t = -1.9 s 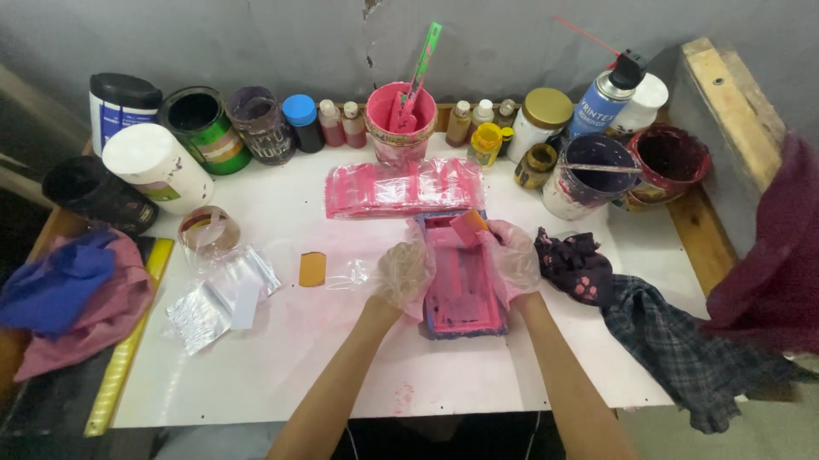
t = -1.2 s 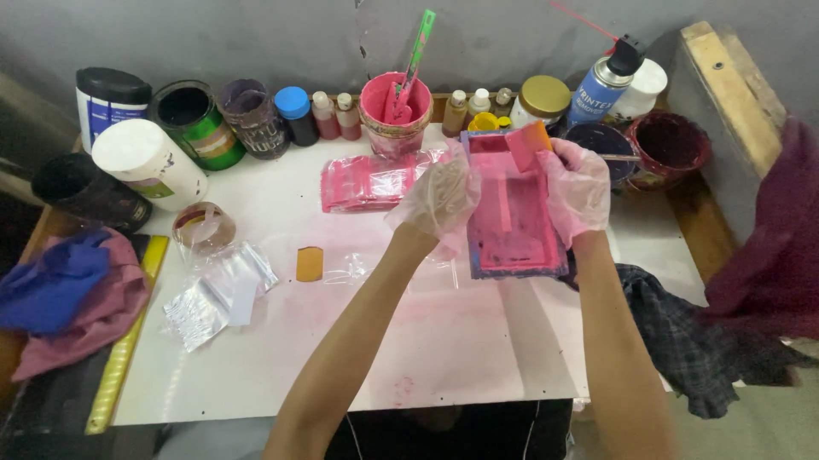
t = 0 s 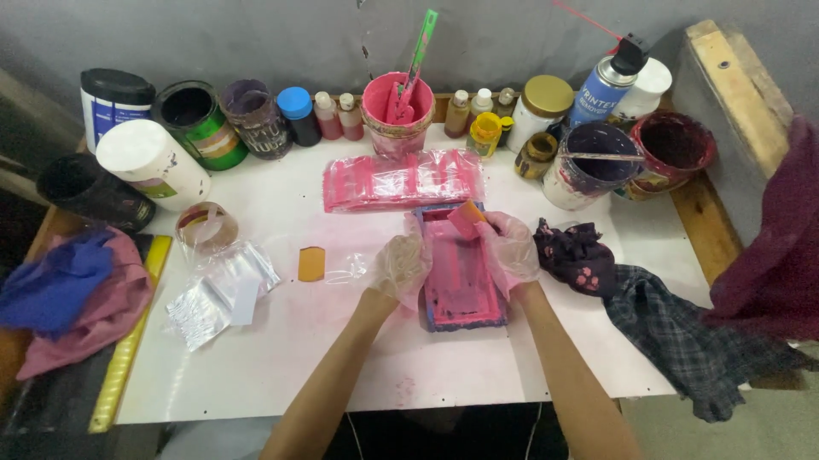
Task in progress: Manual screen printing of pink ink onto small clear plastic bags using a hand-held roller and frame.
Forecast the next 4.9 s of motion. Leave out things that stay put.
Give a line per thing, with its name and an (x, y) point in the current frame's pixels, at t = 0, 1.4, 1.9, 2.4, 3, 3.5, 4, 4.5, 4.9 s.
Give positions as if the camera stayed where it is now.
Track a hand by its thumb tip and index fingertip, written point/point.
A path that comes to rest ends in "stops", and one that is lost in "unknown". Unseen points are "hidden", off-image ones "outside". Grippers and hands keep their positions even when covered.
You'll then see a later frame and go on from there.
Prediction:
small orange squeegee with pink ink: (467, 218) (446, 226) (454, 289) (450, 251) (453, 281) (452, 260) (443, 219) (445, 251) (455, 305)
right hand: (473, 221)/(473, 215) (455, 228)/(455, 227) (469, 284)/(471, 279) (454, 252)/(459, 246) (451, 282)/(459, 279) (447, 279)/(453, 281) (451, 228)/(458, 231) (443, 246)/(454, 244) (474, 308)/(470, 308)

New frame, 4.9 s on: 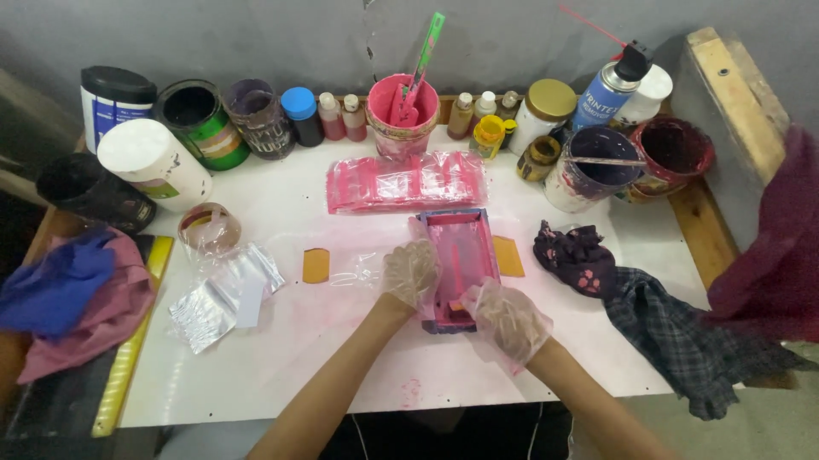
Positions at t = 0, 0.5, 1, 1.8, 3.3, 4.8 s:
small orange squeegee with pink ink: (459, 305) (446, 226) (458, 298) (448, 229) (448, 235) (452, 258)
right hand: (478, 308)/(473, 309) (443, 221)/(457, 227) (454, 299)/(462, 300) (443, 247)/(441, 245) (439, 241)/(432, 239) (438, 265)/(437, 250)

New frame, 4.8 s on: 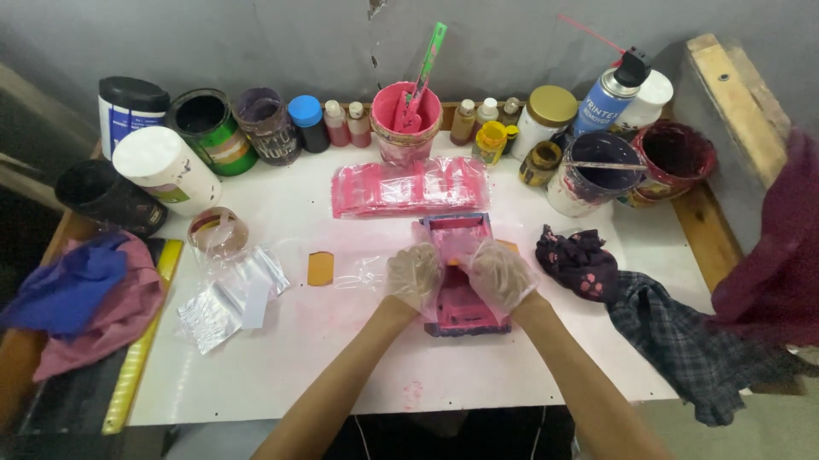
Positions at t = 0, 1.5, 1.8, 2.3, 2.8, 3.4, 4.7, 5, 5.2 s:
blue screen-printing frame with pink ink: (462, 275) (464, 274) (465, 276) (464, 277) (468, 275) (467, 273) (521, 225) (494, 217) (449, 229)
small orange squeegee with pink ink: (456, 262) (460, 297) (463, 313) (465, 222) (467, 219) (467, 219) (520, 165) (499, 152) (456, 162)
left hand: (445, 251)/(438, 264) (441, 256)/(436, 267) (443, 266)/(434, 269) (445, 261)/(440, 269) (441, 258)/(435, 269) (429, 252)/(423, 240) (413, 279)/(412, 248) (396, 259)/(400, 230) (398, 212)/(394, 194)
right hand: (442, 269)/(441, 254) (469, 291)/(468, 282) (472, 302)/(470, 290) (467, 228)/(461, 225) (509, 200)/(503, 196) (512, 219)/(510, 211) (539, 231)/(541, 222) (523, 220)/(520, 217) (488, 225)/(488, 228)

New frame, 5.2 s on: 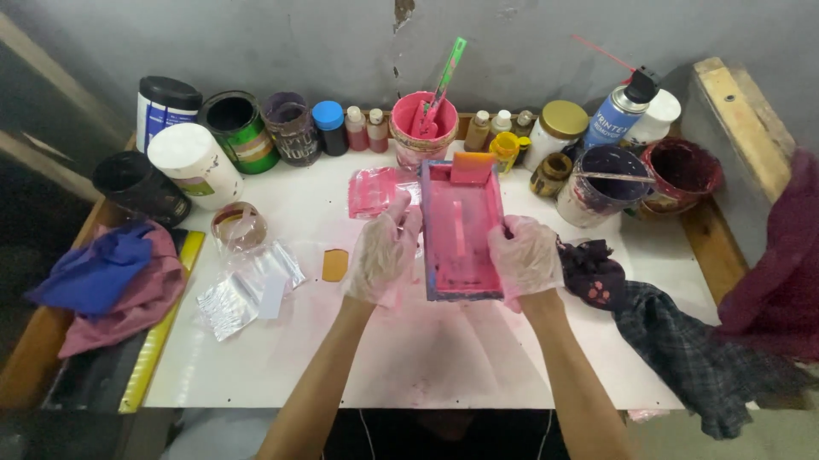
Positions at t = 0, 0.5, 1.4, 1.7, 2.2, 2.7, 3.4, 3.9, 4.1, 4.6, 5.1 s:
blue screen-printing frame with pink ink: (463, 230) (428, 239) (434, 234) (428, 216) (431, 217) (446, 234) (461, 232) (433, 274) stops
small orange squeegee with pink ink: (472, 167) (435, 177) (447, 196) (452, 209) (455, 195) (442, 202) (476, 177) (440, 226) (439, 228) stops
left hand: (417, 210)/(413, 194) (399, 215)/(392, 207) (412, 215)/(405, 208) (400, 193)/(394, 182) (407, 199)/(398, 184) (427, 208)/(419, 199) (427, 224)/(430, 204) (409, 255)/(391, 244) (406, 263)/(389, 237) (408, 262)/(391, 240) (411, 265)/(402, 261)
right hand: (501, 228)/(500, 231) (481, 204)/(479, 211) (444, 211)/(450, 208) (443, 221)/(454, 215) (448, 206)/(454, 198) (451, 201)/(458, 204) (473, 186)/(473, 177) (442, 232)/(447, 222) (439, 232)/(445, 222) stops

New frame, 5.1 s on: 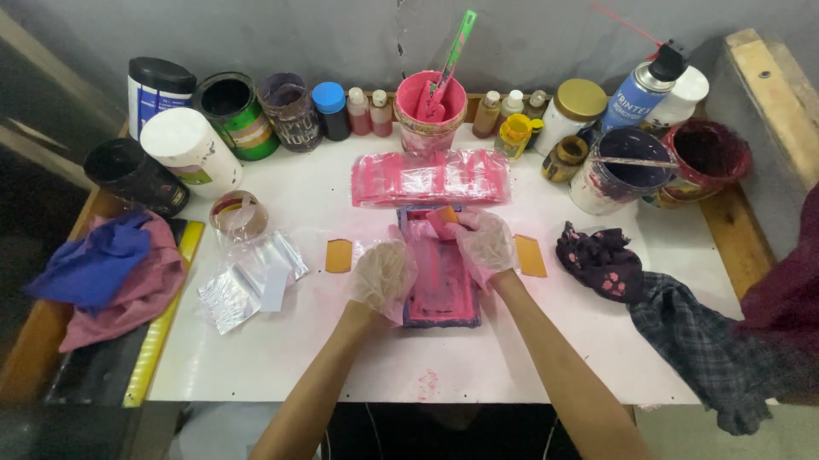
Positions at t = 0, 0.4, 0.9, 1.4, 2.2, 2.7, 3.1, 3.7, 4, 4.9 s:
small orange squeegee with pink ink: (443, 221) (434, 217) (430, 256) (430, 267) (435, 298) (435, 259) (419, 219) (429, 275) (430, 293) (433, 304)
left hand: (416, 257)/(407, 252) (411, 259)/(401, 264) (411, 261)/(401, 248) (408, 263)/(395, 231) (406, 263)/(393, 234) (405, 262)/(394, 240) (409, 264)/(401, 263) (412, 264)/(399, 241) (404, 260)/(390, 232) (405, 260)/(391, 233)
right hand: (442, 224)/(449, 215) (440, 223)/(437, 216) (443, 260)/(445, 256) (446, 292)/(439, 285) (449, 306)/(445, 296) (434, 272)/(439, 263) (419, 213)/(430, 217) (442, 282)/(446, 282) (456, 301)/(451, 294) (449, 317)/(450, 311)

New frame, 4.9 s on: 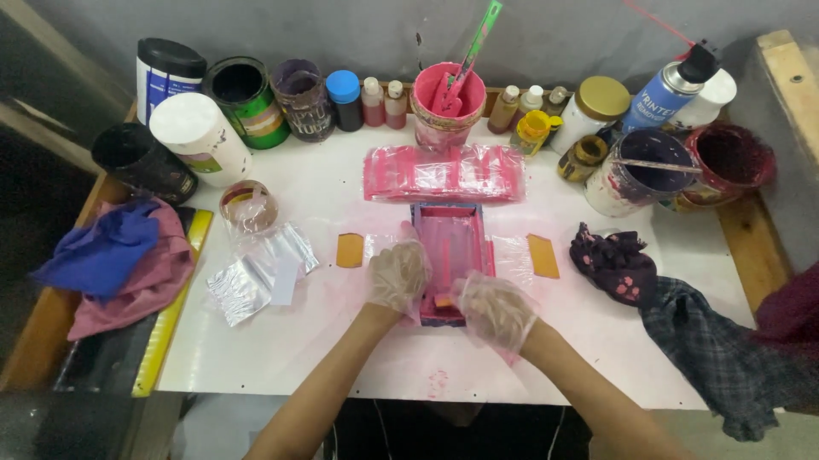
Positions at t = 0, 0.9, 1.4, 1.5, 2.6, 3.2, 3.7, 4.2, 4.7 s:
blue screen-printing frame with pink ink: (452, 264) (451, 265) (450, 265) (450, 266) (452, 268) (452, 267) (438, 263) (369, 241) (361, 237)
small orange squeegee with pink ink: (444, 302) (442, 262) (442, 262) (443, 239) (438, 213) (451, 209) (439, 207) (359, 178) (348, 174)
left hand: (418, 257)/(405, 229) (423, 261)/(411, 243) (426, 262)/(414, 245) (426, 263)/(413, 244) (424, 264)/(410, 243) (423, 259)/(413, 258) (410, 252)/(400, 240) (342, 226)/(325, 227) (327, 225)/(316, 223)
right hand: (459, 315)/(460, 309) (455, 272)/(455, 266) (458, 294)/(451, 288) (447, 269)/(441, 261) (459, 215)/(451, 212) (540, 193)/(508, 174) (545, 196)/(515, 174) (560, 200)/(523, 172) (570, 185)/(537, 167)

